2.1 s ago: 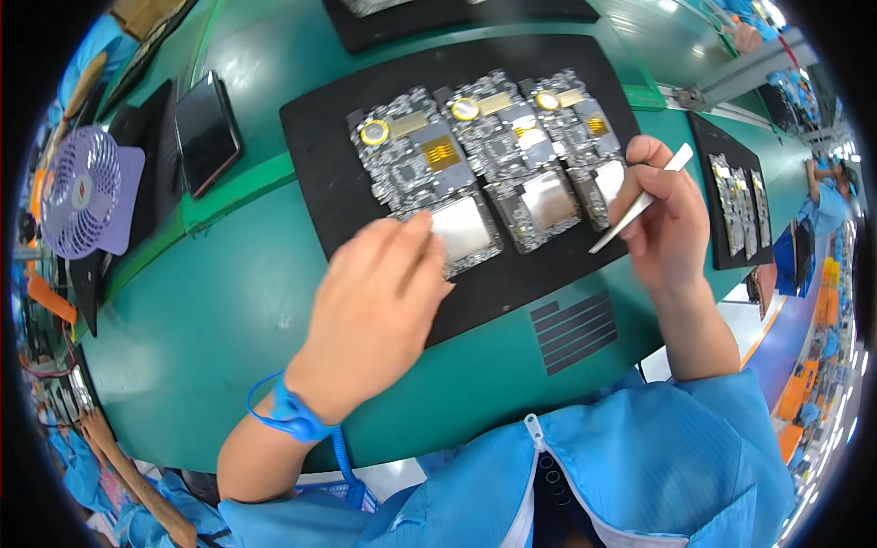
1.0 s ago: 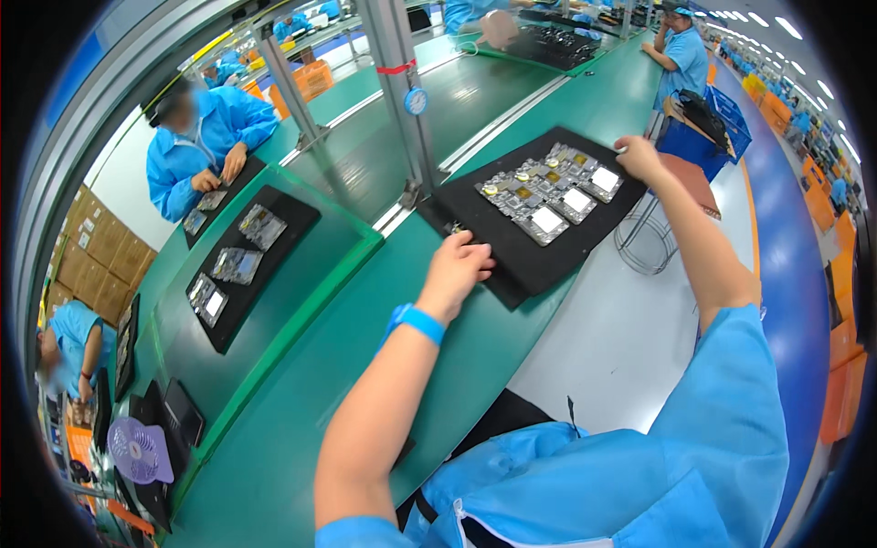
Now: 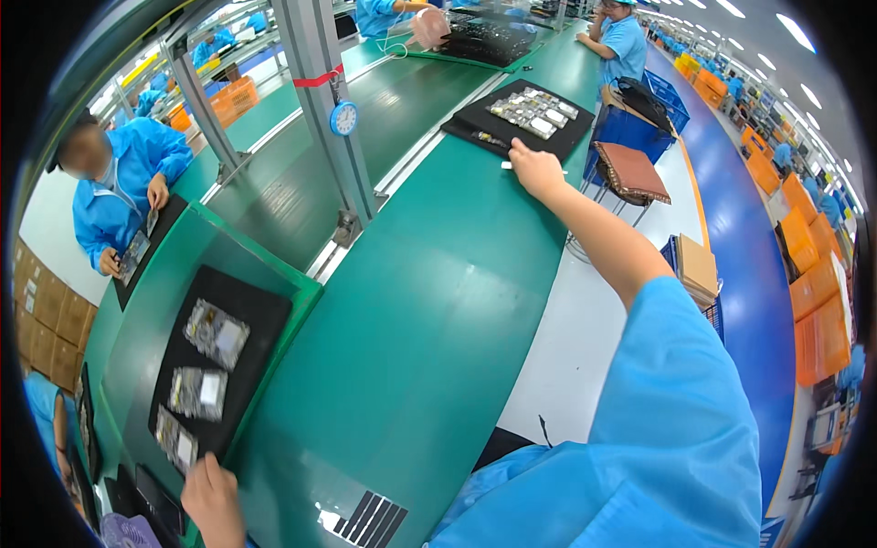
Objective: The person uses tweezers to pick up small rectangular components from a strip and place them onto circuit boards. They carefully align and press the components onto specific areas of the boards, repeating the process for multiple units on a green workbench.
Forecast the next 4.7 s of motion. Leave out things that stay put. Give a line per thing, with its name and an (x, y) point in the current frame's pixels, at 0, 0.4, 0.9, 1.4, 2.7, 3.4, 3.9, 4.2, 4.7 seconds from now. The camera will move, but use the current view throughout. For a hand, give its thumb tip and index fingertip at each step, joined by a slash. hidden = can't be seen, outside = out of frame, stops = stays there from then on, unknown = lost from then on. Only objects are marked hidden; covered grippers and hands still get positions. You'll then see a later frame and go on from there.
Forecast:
metal tweezers: (508, 166) (474, 239) (381, 429) (365, 455) (337, 337) (304, 350) (309, 352) stops
black tray with three circuit boards: (488, 136) (503, 117) hidden hidden hidden hidden hidden hidden hidden
black tray with three circuit boards: (212, 373) (276, 436) (287, 430) stops
small black rectangular pad: hidden hidden hidden hidden (322, 370) (300, 398) stops
left hand: (214, 472)/(206, 458) (327, 538)/(310, 522) (348, 533)/(331, 517) (411, 532)/(386, 507) outside (355, 438)/(314, 411) stops
right hand: (517, 163)/(518, 162) (518, 136)/(514, 130) (371, 419)/(381, 422) (349, 460)/(359, 447) (329, 320)/(328, 322) (286, 344)/(293, 336) (294, 343)/(301, 335) stops

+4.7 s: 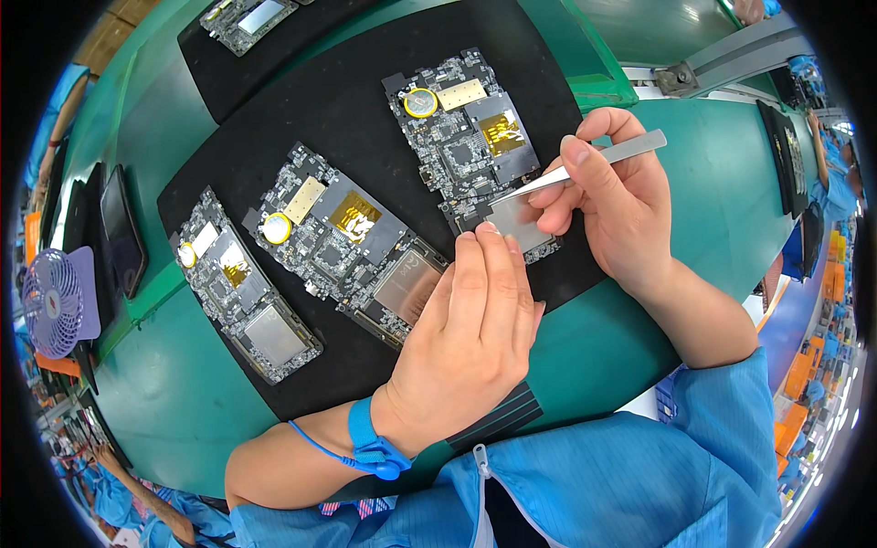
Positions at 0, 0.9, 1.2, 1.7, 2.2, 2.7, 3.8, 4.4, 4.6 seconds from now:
metal tweezers: (578, 170) (584, 195) (587, 212) (599, 211) (569, 354) (524, 378) (449, 205) (444, 225) (445, 226)
small black rectangular pad: hidden hidden hidden hidden hidden (442, 394) (390, 270) (387, 284) (387, 284)
left hand: (512, 309)/(505, 249) (510, 307)/(506, 245) (511, 306)/(507, 245) (509, 300)/(511, 244) (469, 433)/(466, 408) (461, 433)/(439, 414) (405, 379)/(412, 341) (398, 372)/(402, 326) (398, 374)/(404, 326)
right hand: (578, 144)/(575, 134) (572, 186)/(587, 159) (559, 206)/(578, 177) (583, 202)/(605, 179) (557, 352)/(569, 324) (502, 383)/(517, 360) (429, 179)/(435, 157) (424, 212)/(437, 182) (423, 212)/(437, 182)

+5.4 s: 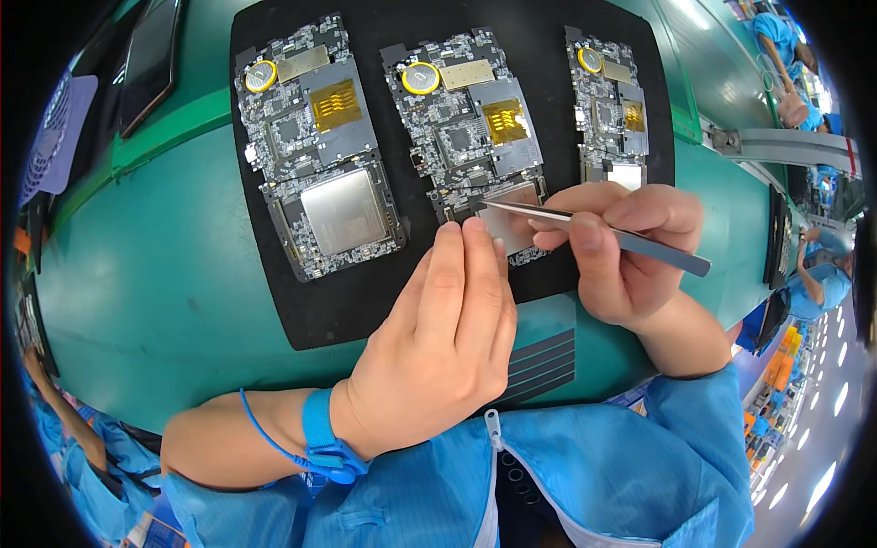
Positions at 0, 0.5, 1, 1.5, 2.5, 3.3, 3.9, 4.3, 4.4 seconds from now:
metal tweezers: (598, 232) (591, 246) (587, 337) (586, 345) (415, 134) (423, 138) (438, 179) (424, 201) (428, 204)
small black rectangular pad: hidden hidden hidden (493, 356) (306, 192) (314, 188) stops
left hand: (463, 304)/(483, 252) (464, 309)/(486, 254) (466, 394)/(480, 372) (464, 404)/(493, 375) (349, 285)/(339, 231) (349, 278)/(343, 237) (359, 289)/(349, 239) (362, 291)/(347, 231) (361, 291)/(347, 230)
right hand: (567, 229)/(579, 228) (562, 244)/(574, 229) (577, 337)/(594, 312) (571, 348)/(590, 323) (394, 106)/(415, 93) (400, 116)/(425, 97) (426, 169)/(450, 145) (385, 194)/(404, 177) (386, 195)/(402, 181)

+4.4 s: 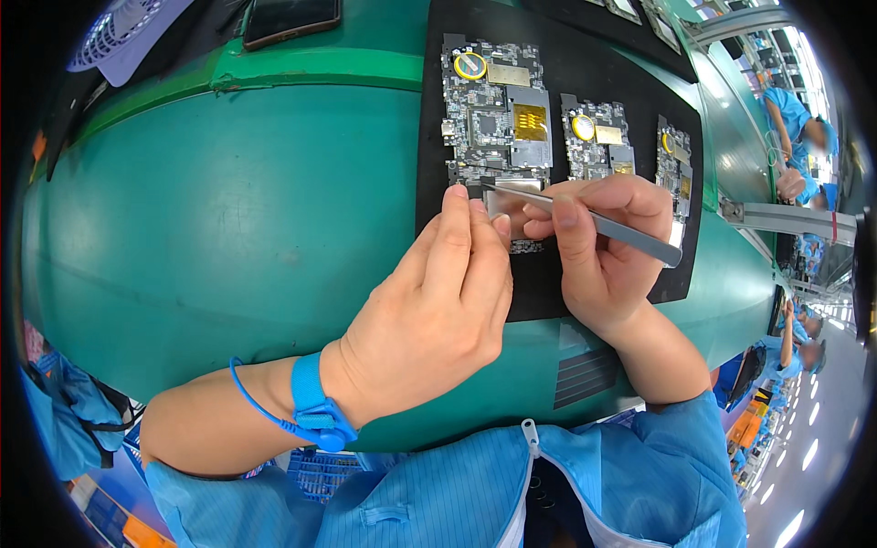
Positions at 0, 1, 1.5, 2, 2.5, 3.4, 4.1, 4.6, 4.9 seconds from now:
metal tweezers: (589, 219) (697, 272) (712, 281) hidden hidden (656, 347) (657, 348) (690, 305) (690, 240)
black tray with three circuit boards: (575, 170) (575, 170) (650, 264) (735, 315) (734, 304) stops
black tray with three circuit boards: (637, 25) (637, 25) (637, 25) (626, 2) (619, 67) (531, 201) stops
small black rectangular pad: hidden hidden hidden hidden hidden hidden (594, 346) (642, 295) (637, 228)
left hand: (478, 280)/(493, 223) (380, 199)/(383, 154) (611, 238)/(601, 221) (566, 37)/(569, 24) (531, 132)/(541, 116) (546, 398)/(588, 365) (550, 398)/(591, 365) (584, 354)/(630, 327) (594, 315)/(628, 283)
right hand: (556, 204)/(573, 198) (730, 233)/(715, 220) (698, 287)/(698, 280) (728, 306)/(741, 301) (726, 311)/(727, 300) (652, 338)/(644, 340) (653, 341)/(647, 334) (706, 297)/(693, 284) (707, 228)/(692, 221)

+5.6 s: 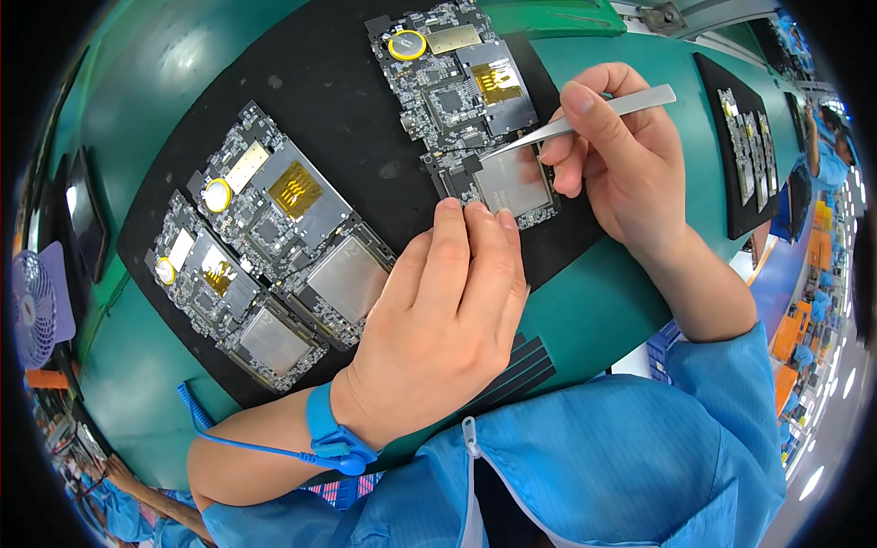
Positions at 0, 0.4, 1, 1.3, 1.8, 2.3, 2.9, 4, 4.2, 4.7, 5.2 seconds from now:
metal tweezers: (575, 121) (582, 125) (591, 137) (589, 149) (618, 199) (576, 213) (589, 232) (605, 303) (615, 290) (401, 197) (396, 202)
small black rectangular pad: hidden hidden hidden hidden hidden hidden hidden (515, 330) (523, 328) (328, 263) (331, 264)
left hand: (485, 289)/(497, 225) (482, 284)/(497, 226) (479, 295)/(495, 218) (478, 290)/(492, 216) (470, 294)/(484, 224) (474, 295)/(488, 216) (467, 301)/(486, 235) (476, 385)/(489, 361) (470, 386)/(485, 361) (371, 348)/(357, 306) (376, 343)/(361, 303)
right hand: (583, 92)/(566, 92) (582, 96)/(569, 95) (591, 115)/(582, 105) (568, 142)/(571, 123) (583, 192)/(598, 170) (525, 207)/(559, 185) (550, 226)/(575, 212) (589, 302)/(599, 287) (626, 265)/(616, 250) (379, 168)/(387, 161) (379, 179)/(393, 157)

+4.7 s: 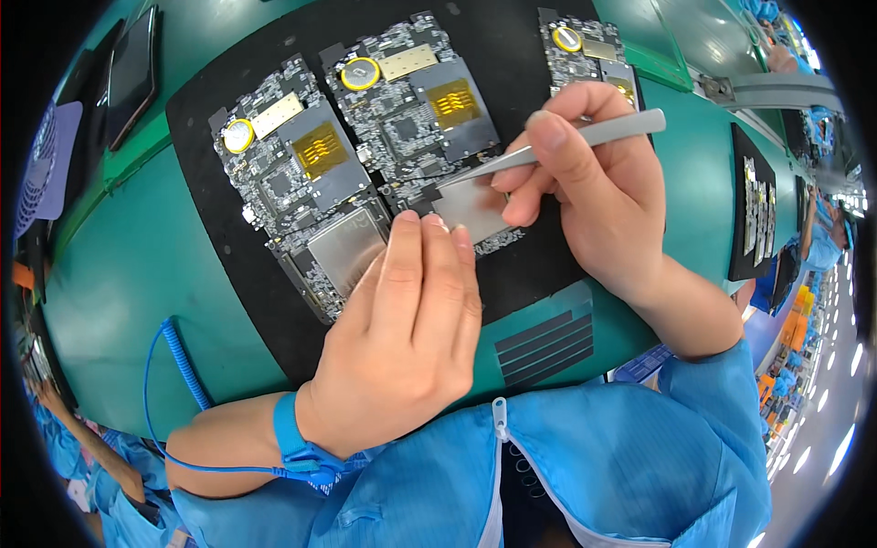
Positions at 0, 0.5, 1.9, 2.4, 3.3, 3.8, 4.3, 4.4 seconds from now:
metal tweezers: (551, 148) (547, 150) (552, 216) (654, 276) (643, 302) (440, 181) stops
small black rectangular pad: hidden hidden hidden hidden (563, 315) (321, 248) (342, 235) (341, 235)
left hand: (440, 294)/(452, 243) (452, 288)/(457, 240) (443, 299)/(450, 241) (490, 376)/(511, 342) (513, 370)/(528, 345) (351, 325)/(350, 283) (367, 317)/(366, 278) (367, 316)/(364, 278)
right hand: (553, 116)/(539, 117) (554, 124)/(548, 115) (495, 218)/(524, 193) (666, 258)/(667, 240) (651, 289)/(656, 275) (431, 155)/(438, 130) (426, 157)/(442, 132) (424, 155)/(438, 132)

